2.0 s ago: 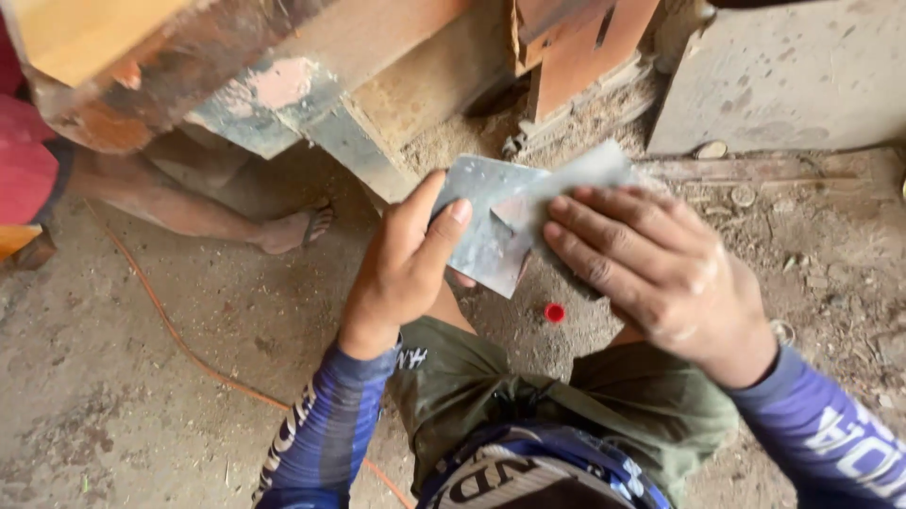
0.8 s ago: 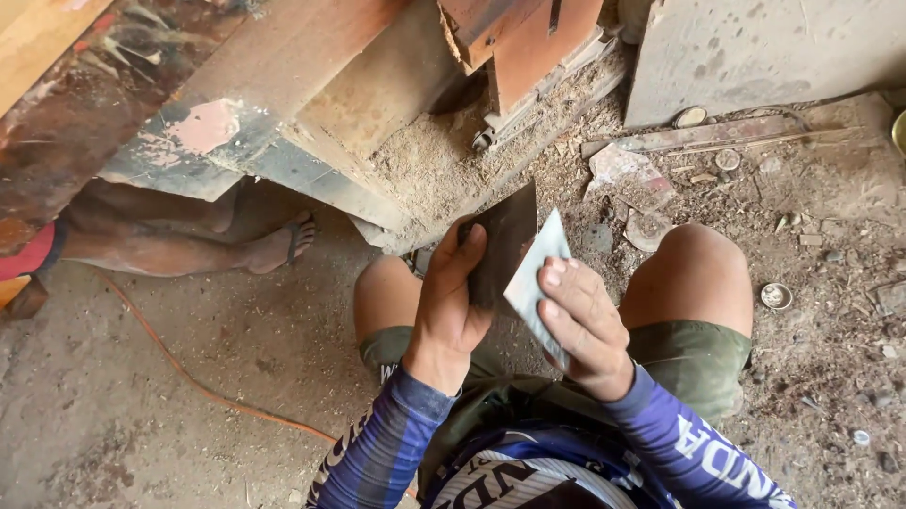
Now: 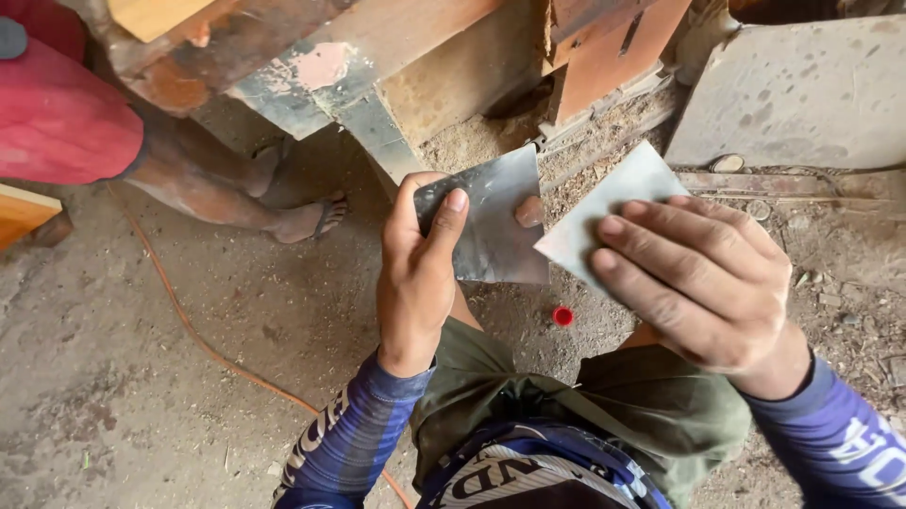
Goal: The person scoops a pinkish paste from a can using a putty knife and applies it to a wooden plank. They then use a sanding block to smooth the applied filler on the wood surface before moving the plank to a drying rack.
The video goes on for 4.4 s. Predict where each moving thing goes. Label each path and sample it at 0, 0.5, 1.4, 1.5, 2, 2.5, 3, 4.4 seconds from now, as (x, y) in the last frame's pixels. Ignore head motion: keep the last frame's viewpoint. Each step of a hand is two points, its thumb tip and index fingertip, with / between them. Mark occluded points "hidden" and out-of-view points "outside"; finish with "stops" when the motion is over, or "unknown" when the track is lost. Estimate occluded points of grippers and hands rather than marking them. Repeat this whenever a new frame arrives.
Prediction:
metal scraper blade with a blob of pink filler: (488, 219) (447, 219) outside outside outside outside outside outside
plain metal scraper blade: (616, 219) (554, 230) outside outside outside outside outside outside
left hand: (457, 201)/(461, 191) (416, 200)/(419, 190) outside outside outside outside outside outside
right hand: (601, 267)/(595, 256) (567, 281)/(522, 255) outside outside outside outside outside outside

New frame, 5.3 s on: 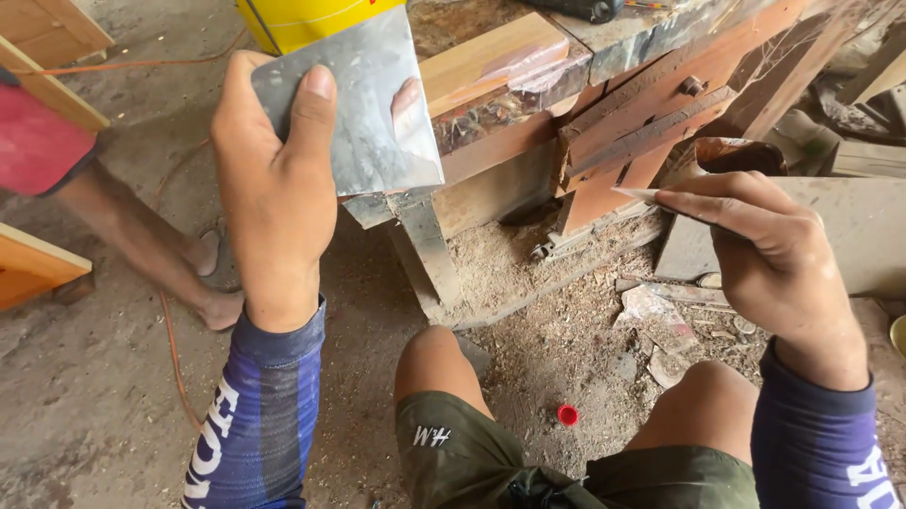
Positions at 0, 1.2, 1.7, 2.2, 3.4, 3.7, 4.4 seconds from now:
metal scraper blade with a blob of pink filler: (361, 110) (327, 94) (361, 106) (358, 110) (437, 347) (340, 333) (235, 87)
plain metal scraper blade: (665, 198) (596, 76) (552, 72) hidden (621, 295) (608, 289) outside
left hand: (316, 78)/(311, 90) (180, 134)/(187, 128) (260, 78)/(268, 66) (300, 42)/(318, 20) (385, 323)/(402, 311) (272, 308)/(294, 319) (218, 32)/(231, 89)
right hand: (706, 219)/(665, 196) (597, 105)/(581, 100) (611, 86)/(552, 68) (677, 76)/(600, 85) (621, 332)/(614, 288) (634, 289)/(619, 285) outside

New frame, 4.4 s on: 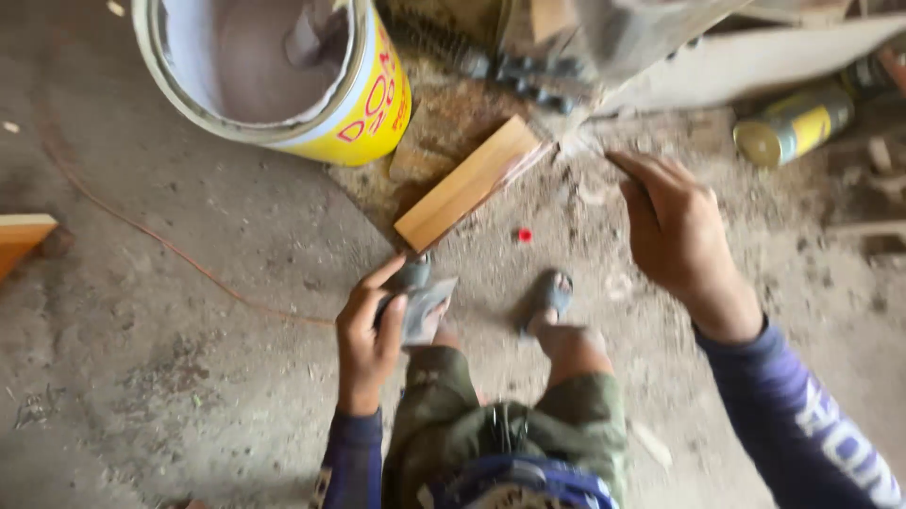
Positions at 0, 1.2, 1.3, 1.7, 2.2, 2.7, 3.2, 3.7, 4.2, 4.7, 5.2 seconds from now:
metal scraper blade with a blob of pink filler: (422, 311) (419, 273) (417, 275) (386, 306) (401, 294) (388, 228) (432, 230) (441, 228) (434, 236) (444, 243) (441, 229)
plain metal scraper blade: (616, 158) (504, 179) (488, 192) (453, 265) (443, 383) (561, 237) (610, 179) (609, 169) (591, 165) (575, 184) (562, 223)
left hand: (398, 286)/(402, 294) (405, 268)/(403, 278) (406, 268)/(406, 277) (361, 271)/(368, 270) (371, 264)/(416, 304) (386, 184)/(396, 197) (430, 195)/(448, 178) (435, 191)/(459, 173) (430, 194)/(455, 177) (445, 197)/(463, 174) (442, 193)/(463, 176)
right hand: (623, 175)/(605, 153) (508, 202)/(486, 183) (492, 212)/(469, 190) (481, 310)/(450, 277) (432, 484)/(399, 400) (536, 267)/(554, 240) (611, 200)/(602, 175) (603, 194)/(592, 173) (608, 200)/(593, 162) (583, 212)/(565, 179) (546, 241)/(536, 202)

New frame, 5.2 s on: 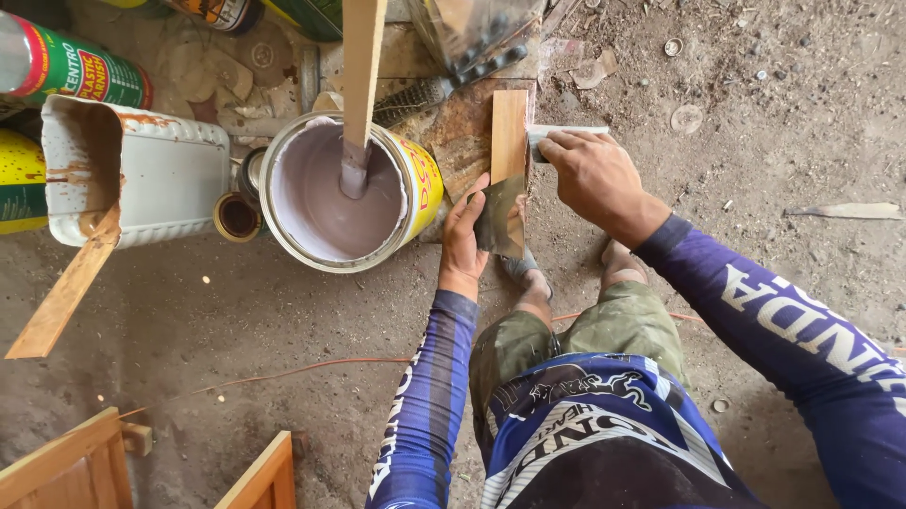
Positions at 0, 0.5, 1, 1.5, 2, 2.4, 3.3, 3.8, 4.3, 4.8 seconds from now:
metal scraper blade with a blob of pink filler: (500, 216) (499, 216) (486, 250) (543, 298) (625, 232) (796, 112) outside (824, 121) (631, 286) (479, 408)
plain metal scraper blade: (563, 137) (564, 164) (583, 215) (656, 271) (727, 236) (846, 174) (893, 170) (819, 171) (643, 317) (504, 420)
short wooden plank: (508, 150) (508, 150) (508, 150) (508, 150) (508, 150) (508, 150) (505, 162) (598, 266) (488, 461) outside
left hand: (479, 195)/(481, 173) (480, 194)/(482, 172) (461, 228)/(467, 214) (525, 259)/(541, 263) (603, 234)/(607, 233) (772, 169)/(757, 171) (546, 214)/(514, 203) (684, 334)/(658, 281) outside/(563, 487) outside
right hand: (564, 157)/(536, 142) (562, 190)/(536, 172) (613, 244)/(579, 217) (679, 317)/(635, 291) (752, 252)/(732, 230) (894, 161)/(873, 152) outside (870, 150)/(840, 154) (675, 296)/(667, 299) (514, 403)/(511, 405)

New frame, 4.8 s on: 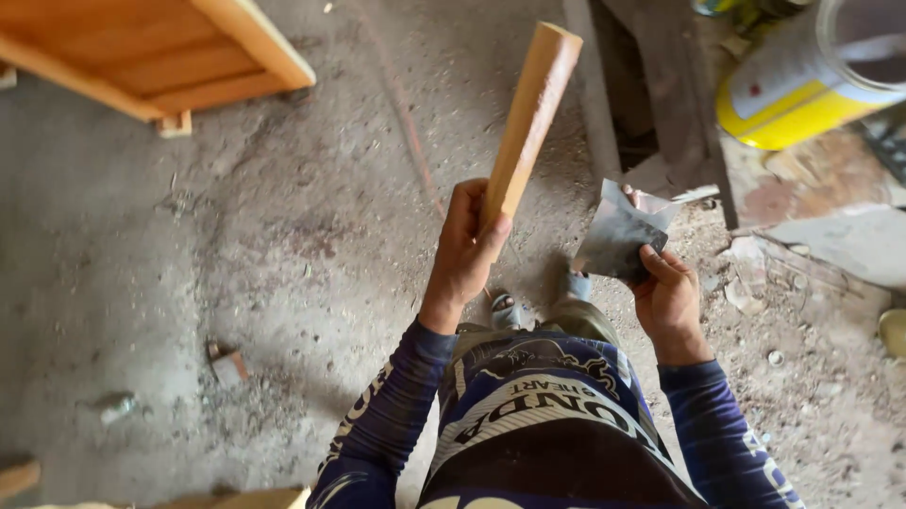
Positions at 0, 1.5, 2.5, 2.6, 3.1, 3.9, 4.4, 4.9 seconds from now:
metal scraper blade with a blob of pink filler: (630, 219) outside outside outside outside outside outside outside
plain metal scraper blade: (616, 246) outside outside outside outside outside outside outside
short wooden plank: (529, 130) outside outside outside outside outside outside outside
left hand: (511, 217)/(501, 189) outside outside outside outside outside outside outside
right hand: (649, 248)/(642, 247) outside outside outside outside outside outside outside

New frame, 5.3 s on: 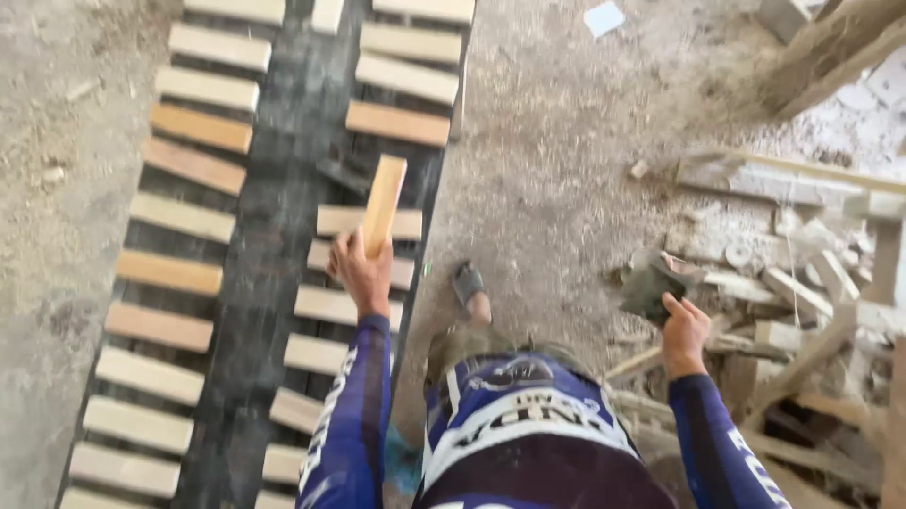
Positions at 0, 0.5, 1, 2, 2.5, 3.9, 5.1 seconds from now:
metal scraper blade with a blob of pink filler: (668, 274) (649, 114) (740, 40) outside outside outside outside
plain metal scraper blade: (651, 293) (631, 152) (747, 64) outside outside outside outside
left hand: (389, 246)/(363, 233) (468, 196)/(454, 185) (682, 46)/(697, 55) outside outside outside outside
right hand: (666, 292)/(675, 297) (654, 152)/(654, 148) (768, 67)/(764, 60) outside outside outside outside

